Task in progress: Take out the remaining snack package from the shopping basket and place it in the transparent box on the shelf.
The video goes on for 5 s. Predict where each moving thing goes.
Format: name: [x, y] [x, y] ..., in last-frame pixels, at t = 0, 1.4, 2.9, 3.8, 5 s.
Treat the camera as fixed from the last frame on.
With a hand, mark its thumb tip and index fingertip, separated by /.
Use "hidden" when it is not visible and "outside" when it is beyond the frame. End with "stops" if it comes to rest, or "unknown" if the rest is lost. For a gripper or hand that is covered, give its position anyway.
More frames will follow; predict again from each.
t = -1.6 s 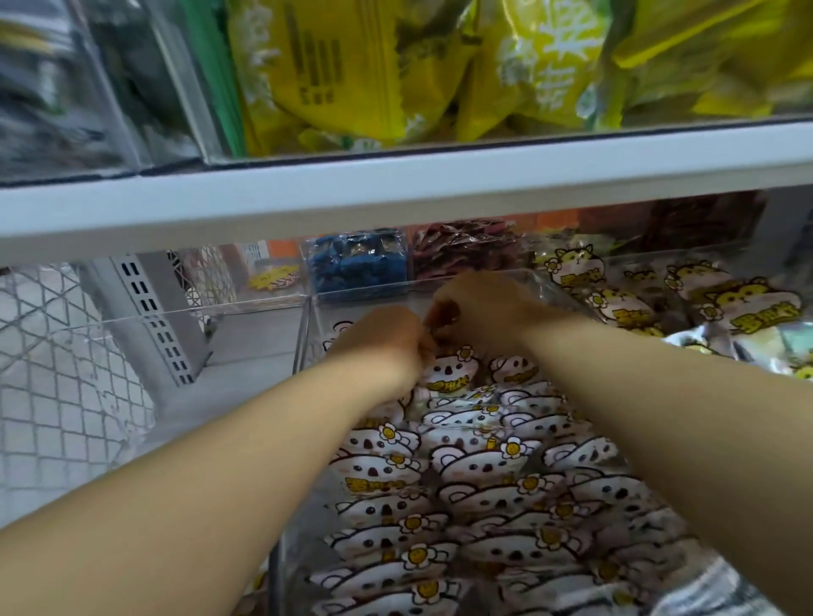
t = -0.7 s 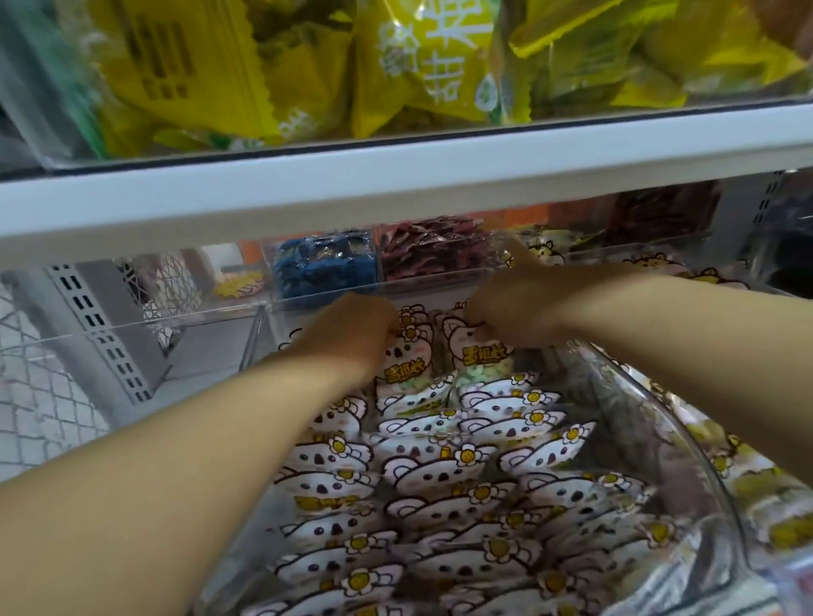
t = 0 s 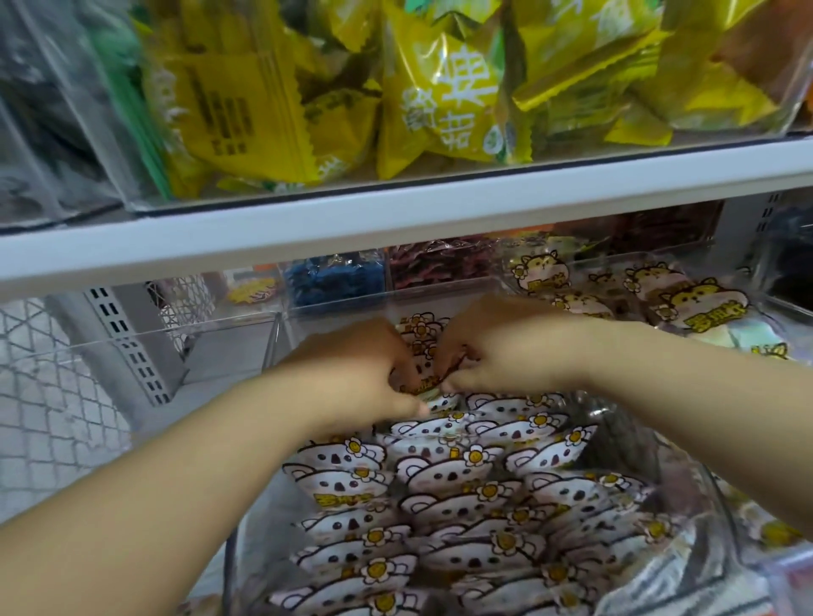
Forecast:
left hand: [438, 409]/[415, 399] [382, 378]/[424, 335] outside outside outside
right hand: [434, 388]/[427, 376] [508, 352]/[491, 359] outside outside outside

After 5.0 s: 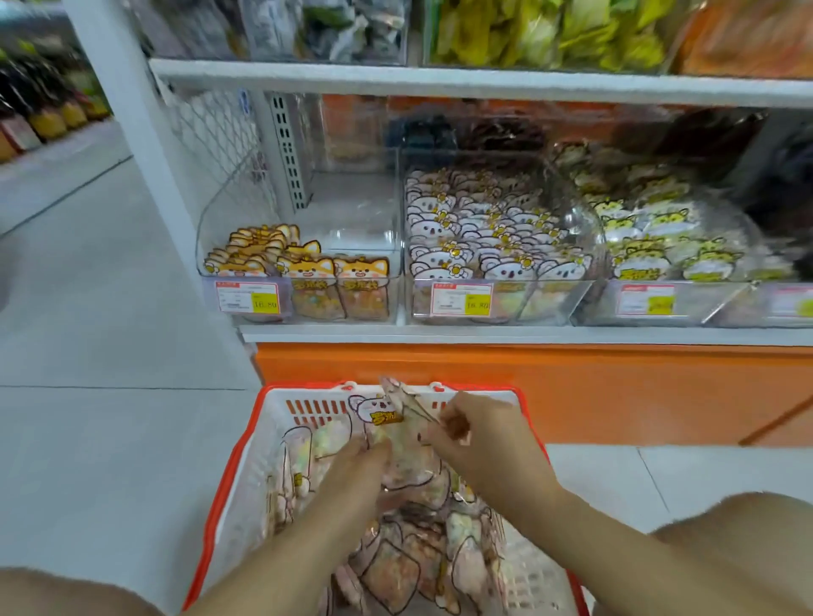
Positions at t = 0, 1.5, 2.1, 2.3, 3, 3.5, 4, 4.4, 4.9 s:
koala snack packet: [387, 438] [455, 368] [446, 312] [442, 356] [507, 301] [523, 283] [450, 249] [434, 280] [438, 281]
koala snack packet: [417, 425] [497, 403] [483, 342] [489, 366] [545, 324] [559, 311] [486, 273] [470, 317] [519, 333]
left hand: [385, 455]/[381, 450] [501, 427]/[488, 363] [473, 300]/[476, 305] [470, 312]/[462, 347] [455, 288]/[441, 297] [462, 241]/[463, 279] [471, 215]/[476, 264] [469, 246]/[451, 264] [432, 262]/[434, 269]
right hand: [429, 431]/[445, 442] [474, 400]/[494, 389] [469, 315]/[486, 305] [473, 345]/[496, 339] [526, 300]/[545, 296] [547, 290]/[559, 284] [473, 258]/[479, 248] [452, 300]/[454, 287] [500, 316]/[495, 311]

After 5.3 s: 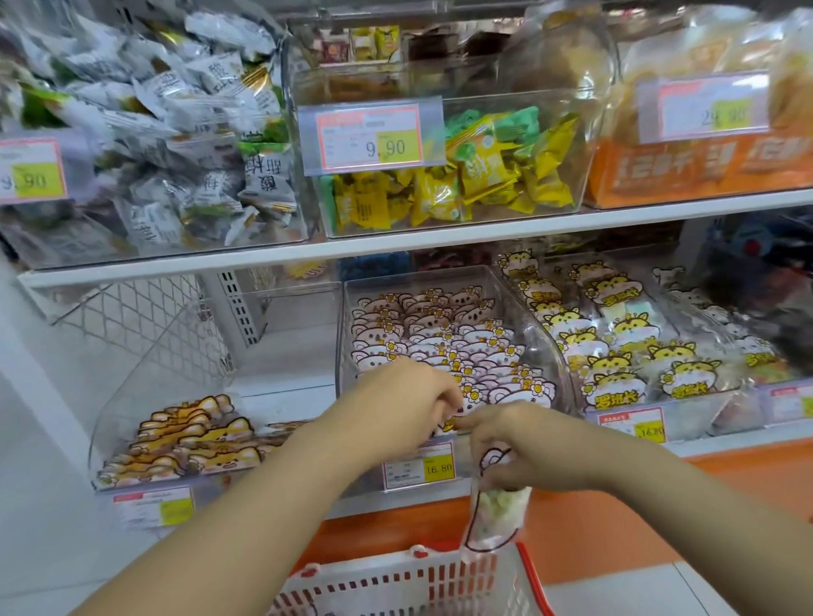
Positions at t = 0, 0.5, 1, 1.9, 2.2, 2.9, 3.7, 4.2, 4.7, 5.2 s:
koala snack packet: [497, 504] [492, 383] [474, 416] [459, 437] stops
koala snack packet: hidden hidden hidden hidden hidden hidden hidden outside [500, 541] [539, 372]
left hand: [437, 398]/[460, 405] [430, 406]/[466, 394] [436, 435]/[454, 396] [443, 400]/[448, 400] [438, 398]/[450, 396] outside outside outside [494, 580]/[485, 593] [494, 401]/[501, 364]
right hand: [473, 487]/[471, 477] [499, 362]/[508, 361] [466, 408]/[460, 376] [500, 401]/[494, 405] [505, 413]/[499, 411] outside outside outside [518, 584]/[503, 554] [564, 362]/[569, 347]

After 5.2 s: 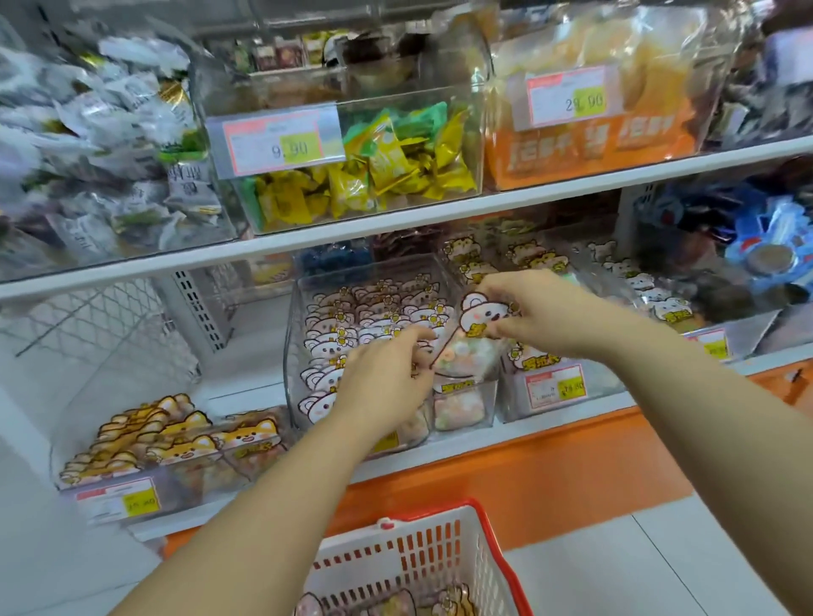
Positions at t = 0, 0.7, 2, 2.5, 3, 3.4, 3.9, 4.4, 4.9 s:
koala snack packet: [470, 340] [456, 379] [466, 391] stops
left hand: [429, 369]/[436, 337] [436, 370]/[436, 376] outside outside outside outside outside outside outside
right hand: [483, 328]/[486, 313] [479, 360]/[465, 366] outside outside outside outside outside [412, 610]/[427, 576] [357, 581]/[359, 592]

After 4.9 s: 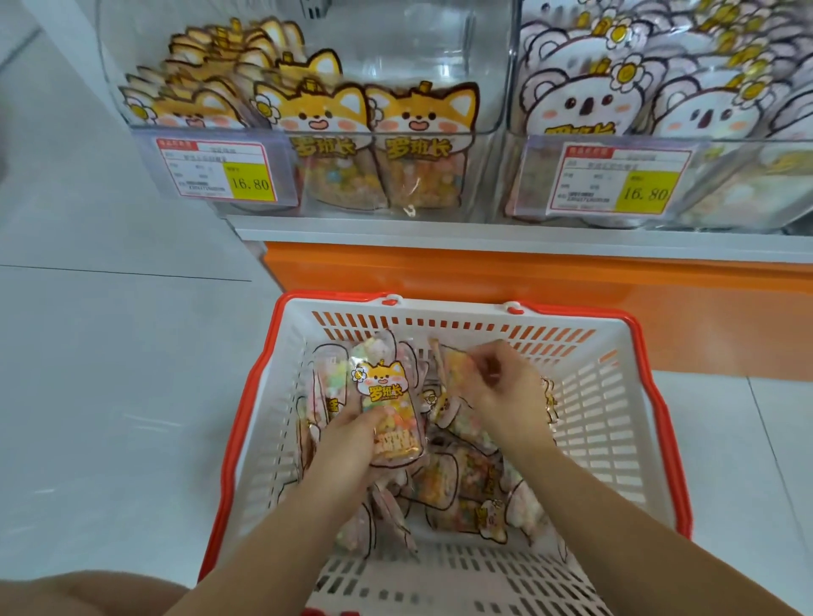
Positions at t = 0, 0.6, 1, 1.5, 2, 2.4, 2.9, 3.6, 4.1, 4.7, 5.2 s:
bunch of fox snack packets: [389, 411] [387, 397] [389, 396] [395, 404] [402, 423] [396, 426] hidden hidden outside [273, 48] [278, 54]
left hand: [382, 411]/[385, 400] [388, 406]/[390, 394] [390, 404]/[391, 391] [394, 414]/[399, 408] [357, 391]/[430, 426] [415, 467]/[421, 371] unknown
right hand: [471, 358]/[470, 368] [430, 428]/[426, 409] [490, 430]/[502, 427] [487, 368]/[487, 379] [373, 551]/[384, 518] [475, 491]/[459, 394] [721, 384]/[674, 250] unknown

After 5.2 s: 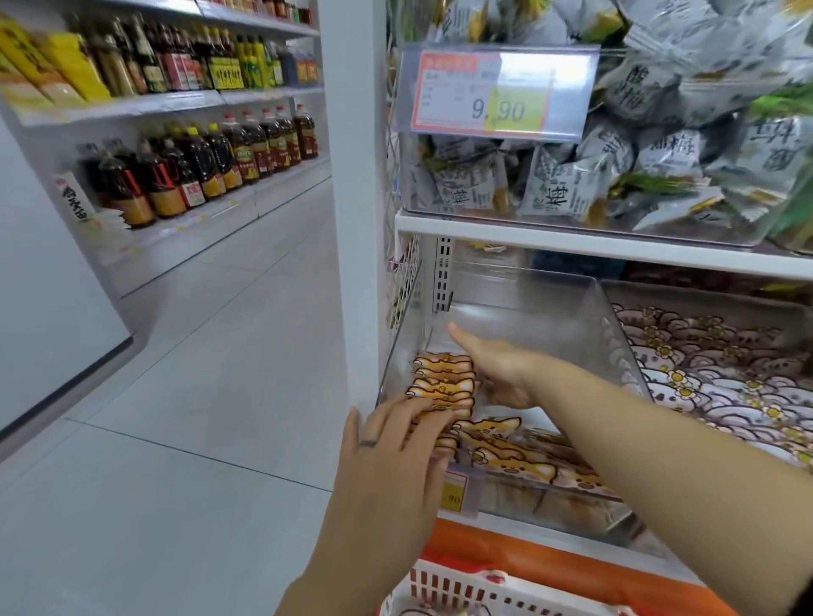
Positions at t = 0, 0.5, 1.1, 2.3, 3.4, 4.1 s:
left hand: [439, 455]/[448, 418] [441, 456]/[448, 422] [445, 459]/[449, 423] [492, 603]/[512, 572] outside outside
right hand: [438, 318]/[447, 362] [439, 334]/[452, 361] [437, 367]/[430, 350] outside/[571, 568] outside outside

